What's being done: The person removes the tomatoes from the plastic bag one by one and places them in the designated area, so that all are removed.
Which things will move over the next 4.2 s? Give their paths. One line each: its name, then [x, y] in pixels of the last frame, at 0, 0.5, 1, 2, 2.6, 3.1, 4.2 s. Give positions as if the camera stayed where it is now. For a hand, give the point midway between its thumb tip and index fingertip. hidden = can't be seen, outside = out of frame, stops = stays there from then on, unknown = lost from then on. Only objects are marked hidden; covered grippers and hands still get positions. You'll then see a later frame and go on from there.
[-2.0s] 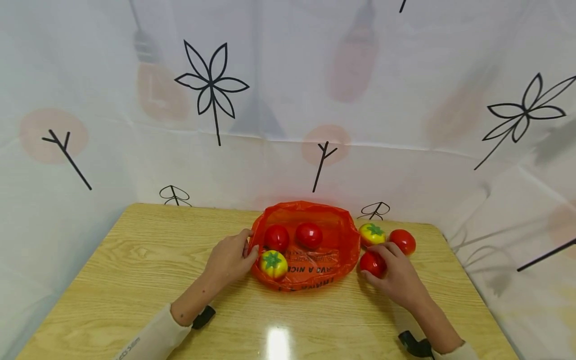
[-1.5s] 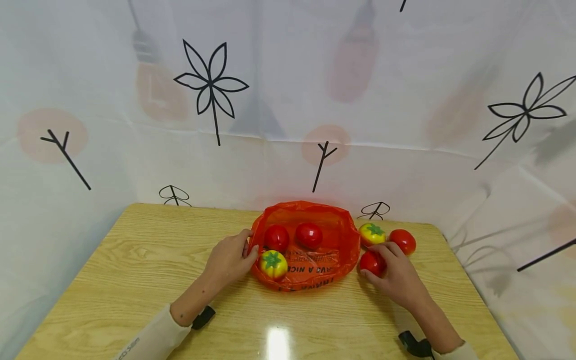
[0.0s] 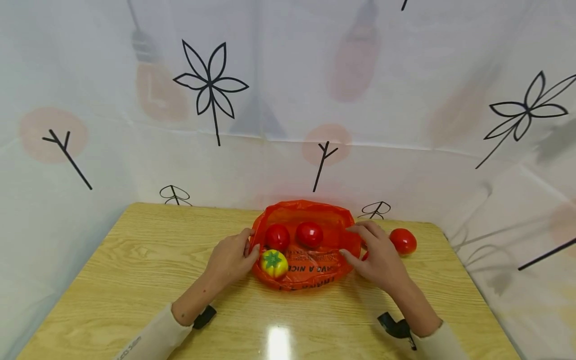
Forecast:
right hand: [352, 243] [338, 240] [327, 239] [313, 235] [313, 236] [313, 236] [320, 240]

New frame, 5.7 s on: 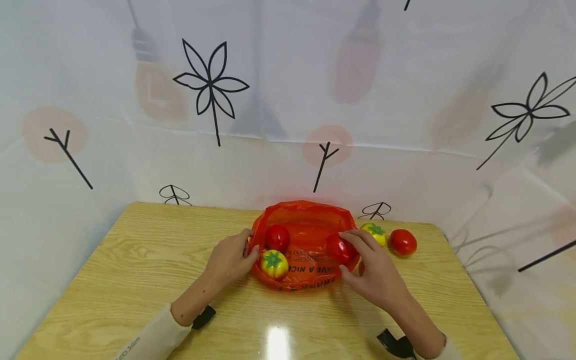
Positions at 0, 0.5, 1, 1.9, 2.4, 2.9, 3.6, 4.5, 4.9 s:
red tomato: [341, 249] [357, 253] [371, 257] [394, 262] [405, 260] [408, 263] [407, 265] stops
right hand: [349, 253] [364, 258] [379, 261] [403, 263] [414, 262] [417, 265] [416, 269] [415, 264] [400, 259]

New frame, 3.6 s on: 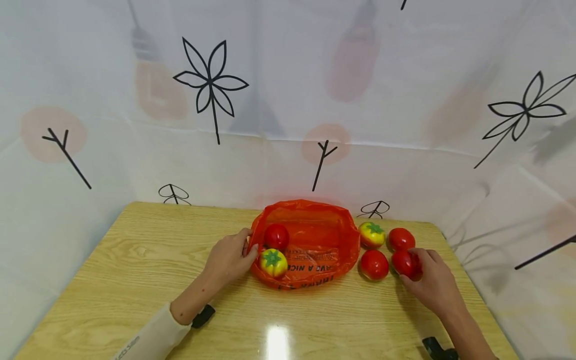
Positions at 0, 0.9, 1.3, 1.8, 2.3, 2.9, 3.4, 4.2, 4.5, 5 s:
right hand: [415, 267] [413, 263] [398, 257] [381, 252] [365, 248] [346, 243] [330, 241] [308, 240] [300, 240] [289, 240]

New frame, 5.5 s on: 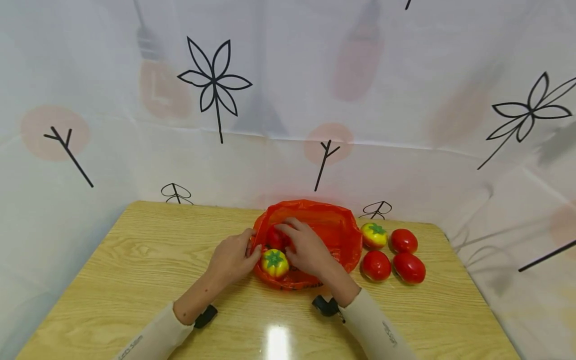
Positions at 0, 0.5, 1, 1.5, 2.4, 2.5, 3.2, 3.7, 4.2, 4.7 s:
red tomato with yellowish end: [278, 238] [278, 237] [279, 237] [279, 237] [283, 238] [285, 239] [292, 242] [299, 245] [310, 250] [321, 256]
right hand: [288, 239] [285, 239] [285, 239] [286, 239] [288, 239] [289, 240] [297, 246] [304, 250] [313, 254] [325, 261]

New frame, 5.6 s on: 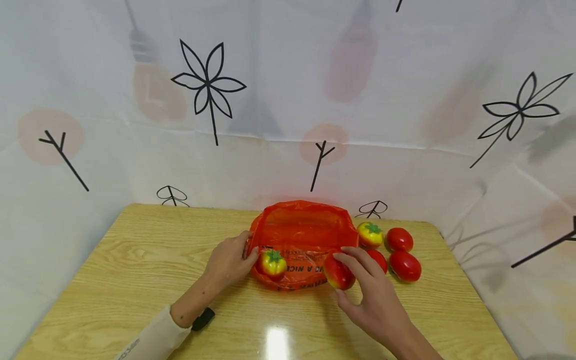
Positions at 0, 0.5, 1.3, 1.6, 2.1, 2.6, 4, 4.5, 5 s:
red tomato with yellowish end: [339, 271] [350, 279] [369, 287] [371, 289] [374, 296] [374, 297] hidden [376, 298] [376, 298]
right hand: [343, 276] [354, 282] [373, 292] [375, 294] [376, 299] [375, 303] [350, 280] [326, 272] [311, 265]

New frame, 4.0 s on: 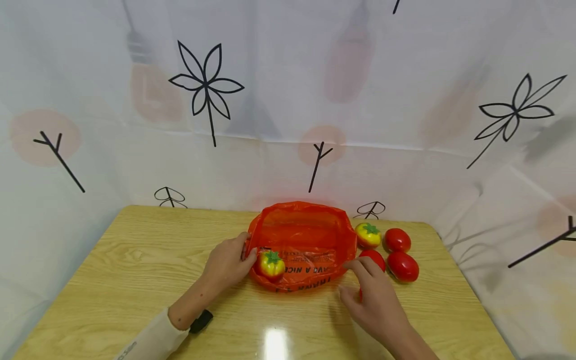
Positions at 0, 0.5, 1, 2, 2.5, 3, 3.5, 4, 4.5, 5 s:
right hand: [348, 281] [325, 273] [310, 266] [284, 260] [276, 260] [270, 262] [269, 264] [270, 263] [274, 262] [279, 262]

